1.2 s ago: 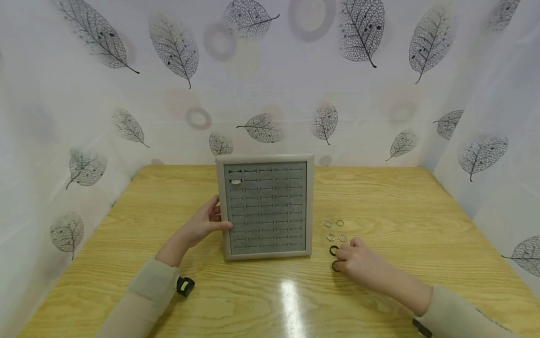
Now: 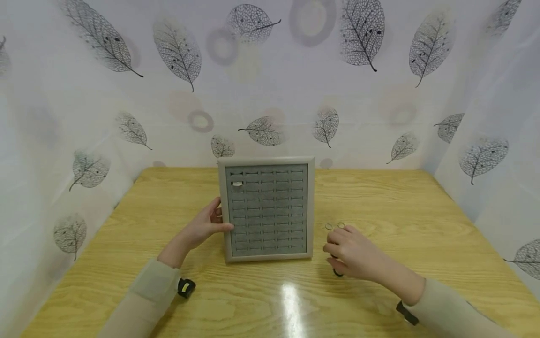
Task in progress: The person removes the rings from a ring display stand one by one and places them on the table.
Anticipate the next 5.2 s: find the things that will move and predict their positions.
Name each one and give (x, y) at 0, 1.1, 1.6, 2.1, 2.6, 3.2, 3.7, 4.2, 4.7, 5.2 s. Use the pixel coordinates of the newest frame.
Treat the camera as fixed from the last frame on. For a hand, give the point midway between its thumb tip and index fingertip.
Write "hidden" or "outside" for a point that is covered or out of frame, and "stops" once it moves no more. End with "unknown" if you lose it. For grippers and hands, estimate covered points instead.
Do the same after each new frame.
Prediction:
wide silver ring: (237, 184) (237, 184) (237, 184) (237, 184) (237, 184) (237, 184) (237, 185) (243, 187) (290, 196) (335, 228)
right hand: (327, 258) (292, 228) (267, 207) (249, 184) (237, 186) (236, 184) (237, 186) (244, 188) (291, 199) (334, 229)

